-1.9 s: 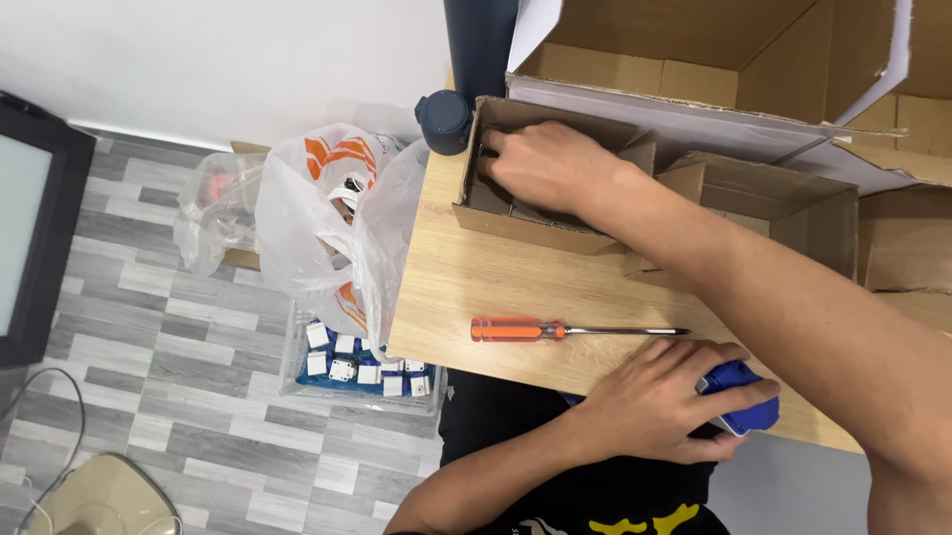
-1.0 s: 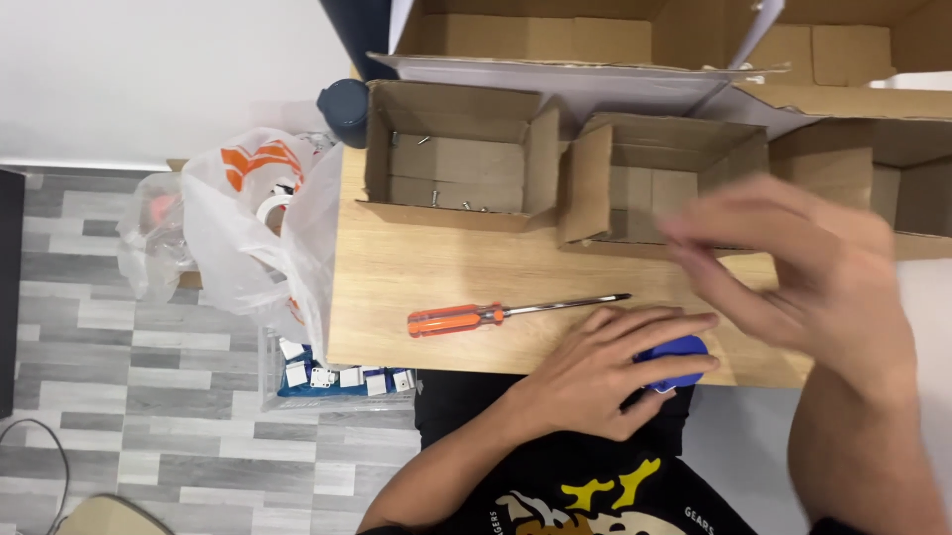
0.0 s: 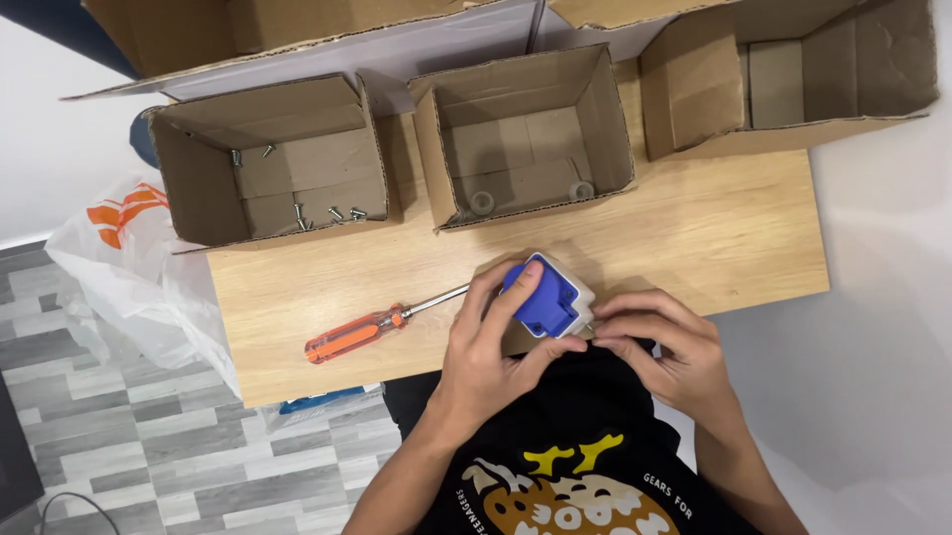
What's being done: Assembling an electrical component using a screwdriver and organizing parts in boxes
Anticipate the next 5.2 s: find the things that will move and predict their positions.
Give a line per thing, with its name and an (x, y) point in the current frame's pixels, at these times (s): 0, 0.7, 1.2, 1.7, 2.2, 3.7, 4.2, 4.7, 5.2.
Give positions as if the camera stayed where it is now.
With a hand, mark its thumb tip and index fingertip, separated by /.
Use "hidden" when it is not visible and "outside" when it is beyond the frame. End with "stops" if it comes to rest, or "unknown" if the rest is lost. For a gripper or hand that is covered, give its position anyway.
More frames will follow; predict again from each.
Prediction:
orange-handled screwdriver: (403, 314) (403, 314) (403, 314) (403, 314) (403, 314) (687, 275) (673, 271) stops
blue and white electrical socket: (547, 299) (553, 320) (560, 325) (555, 327) (546, 323) stops
small silver screw: (591, 325) (600, 320) (582, 293) (574, 295) (569, 291) (569, 291) (570, 293) (564, 308) (563, 306)
left hand: (584, 339)/(537, 261) (574, 348)/(555, 303) (575, 352)/(571, 304) (565, 360)/(566, 308) (550, 368)/(539, 310) (587, 392)/(531, 301) (614, 365)/(568, 282) (597, 331)/(566, 284) (598, 329)/(564, 287)
right hand: (596, 333)/(593, 330) (608, 326)/(609, 320) (592, 293)/(585, 296) (590, 288)/(575, 299) (594, 301)/(585, 258) (766, 300)/(784, 235) (738, 268)/outside (738, 265)/(808, 131) (749, 269)/(746, 219)

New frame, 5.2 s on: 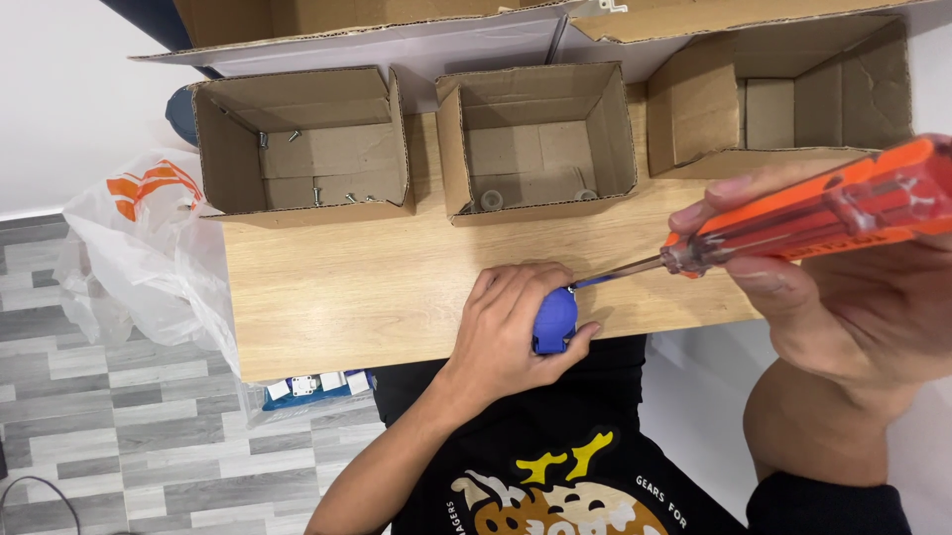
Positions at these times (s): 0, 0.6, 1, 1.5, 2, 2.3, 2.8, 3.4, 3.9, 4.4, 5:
orange-handled screwdriver: (677, 257) (702, 253) (746, 238) (749, 226) (753, 249) (750, 261) (697, 314) (629, 292) (635, 284) (622, 287) (631, 282)
small silver screw: (571, 288) (574, 291) (574, 293) (573, 292) (572, 290) (573, 291) (574, 290) (596, 284) (632, 277) (618, 282) (609, 283)
right hand: (744, 259)/(743, 216) (792, 244)/(765, 190) (863, 213)/(821, 174) (866, 199)/(839, 174) (885, 228)/(836, 201) (888, 252)/(836, 208) (818, 359)/(810, 289) (729, 325)/(673, 254) (744, 285)/(824, 227) (664, 323)/(732, 238) (681, 314)/(747, 227)

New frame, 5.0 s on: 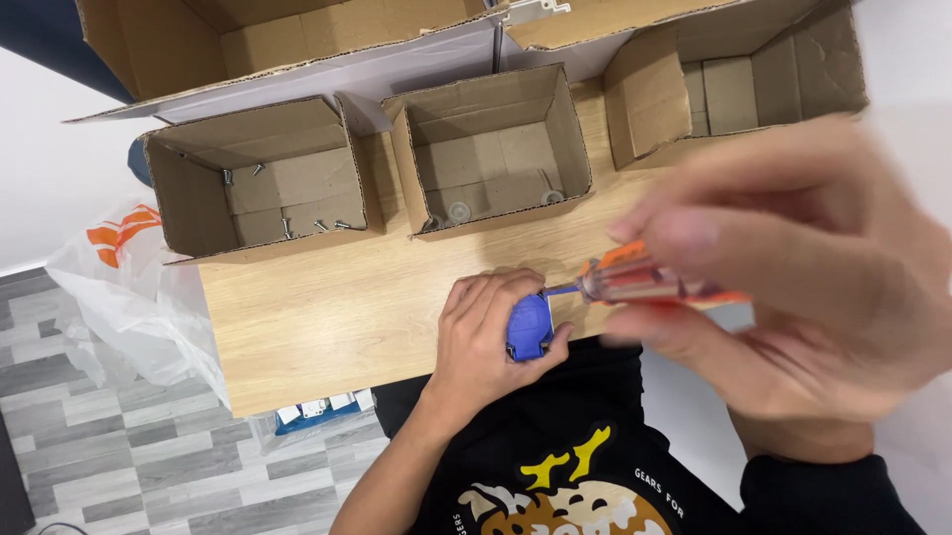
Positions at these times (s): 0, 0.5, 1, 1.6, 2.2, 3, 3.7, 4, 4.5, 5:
orange-handled screwdriver: (592, 281) (592, 288) (594, 288) (593, 293) (586, 294) (578, 289) (576, 297) (578, 296) (577, 302) (576, 287)
right hand: (620, 315)/(658, 228) (581, 332)/(647, 244) (574, 298)/(676, 237) (583, 319)/(650, 262) (557, 315)/(638, 274) (615, 328)/(651, 240) (565, 352)/(614, 253) (608, 315)/(640, 256) (622, 322)/(617, 264) (592, 316)/(611, 217)

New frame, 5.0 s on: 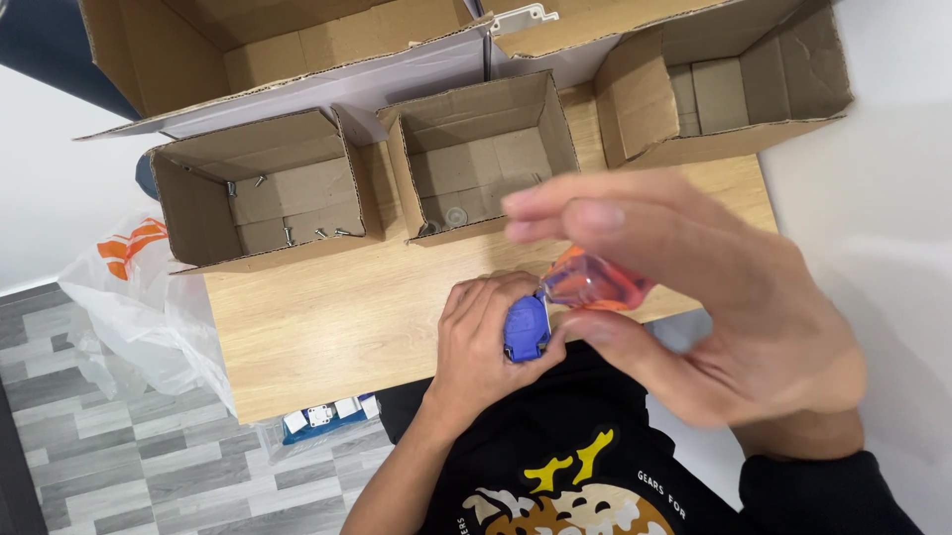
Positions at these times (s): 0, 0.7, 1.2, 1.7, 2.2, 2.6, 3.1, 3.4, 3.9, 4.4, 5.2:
orange-handled screwdriver: (556, 284) (562, 295) (563, 292) (565, 299) (561, 302) (562, 298) (673, 306) (742, 245) (296, 189) (360, 202) (346, 208)
blue and white electrical socket: (524, 327) (524, 327) (523, 328) (524, 327) (525, 327) (528, 326) (534, 328) (485, 325) (385, 325) (351, 335) (361, 333)
left hand: (566, 325)/(536, 289) (568, 327)/(535, 288) (575, 346)/(536, 290) (578, 339)/(535, 288) (561, 334)/(534, 289) (561, 328)/(537, 289) (561, 321)/(534, 289) (513, 316)/(489, 294) (406, 306)/(367, 290) (388, 362)/(324, 302) (356, 362)/(334, 305)
right hand: (576, 312)/(582, 215) (611, 309)/(581, 264) (537, 320)/(591, 245) (571, 335)/(597, 245) (571, 329)/(557, 226) (597, 286)/(599, 264) (740, 338)/(730, 314) (778, 256)/(761, 259) (351, 213)/(389, 220) (421, 221)/(468, 198) (416, 232)/(456, 203)

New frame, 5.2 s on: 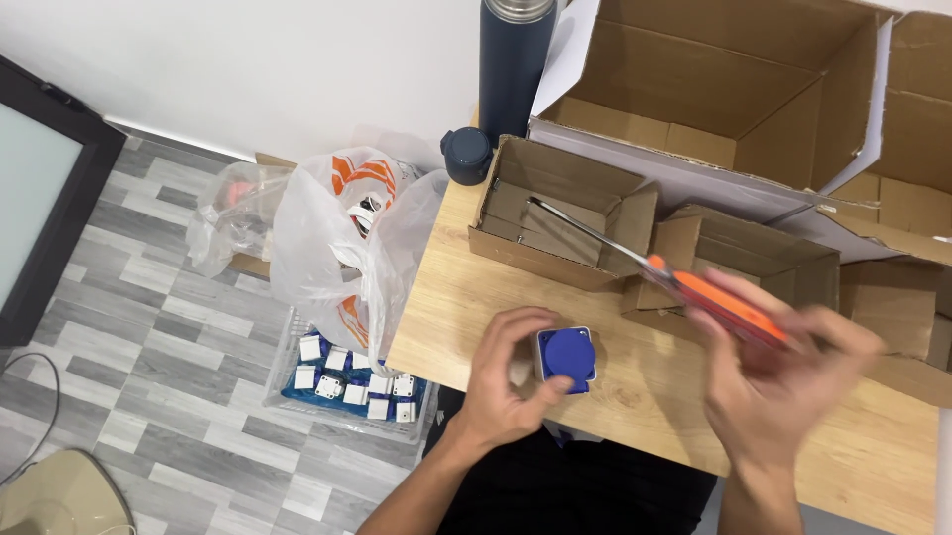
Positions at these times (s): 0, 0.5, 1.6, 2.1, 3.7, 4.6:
orange-handled screwdriver: (653, 267) (730, 405) (692, 430) (698, 437) hidden (836, 437)
blue and white electrical socket: (565, 360) (566, 356) (566, 356) (566, 356) (566, 356) (639, 370)
small silver screw: (530, 202) (540, 320) (520, 364) (522, 368) hidden (701, 395)
left hand: (567, 383)/(551, 324) (526, 347)/(519, 299) (511, 367)/(523, 359) (516, 371)/(523, 362) (596, 441)/(583, 349) (673, 399)/(680, 351)
right hand: (693, 315)/(791, 322) (805, 444)/(874, 466) (759, 456)/(849, 483) (762, 473)/(772, 445) unknown

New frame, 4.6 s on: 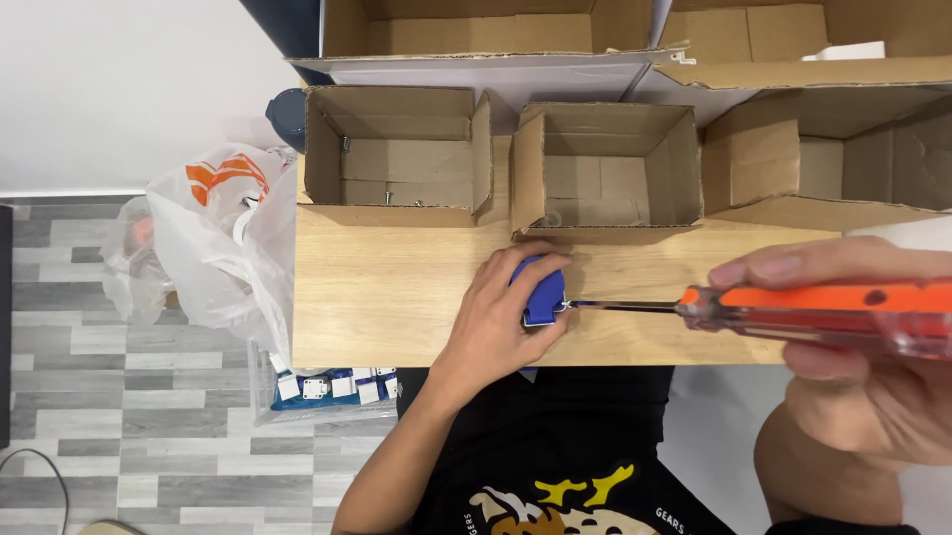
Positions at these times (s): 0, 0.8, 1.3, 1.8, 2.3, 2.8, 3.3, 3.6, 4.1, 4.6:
orange-handled screwdriver: (692, 308) (628, 303) (621, 300) (613, 288) (616, 301) (614, 306) (613, 307) stops
right hand: (799, 336)/(768, 282) (665, 350)/(809, 294) (712, 332)/(726, 259) (686, 330)/(735, 226) (631, 336)/(697, 301) (666, 329)/(702, 288) (695, 330)/(676, 289) (610, 363)/(687, 315) (653, 352)/(702, 296) (669, 328)/(684, 292)

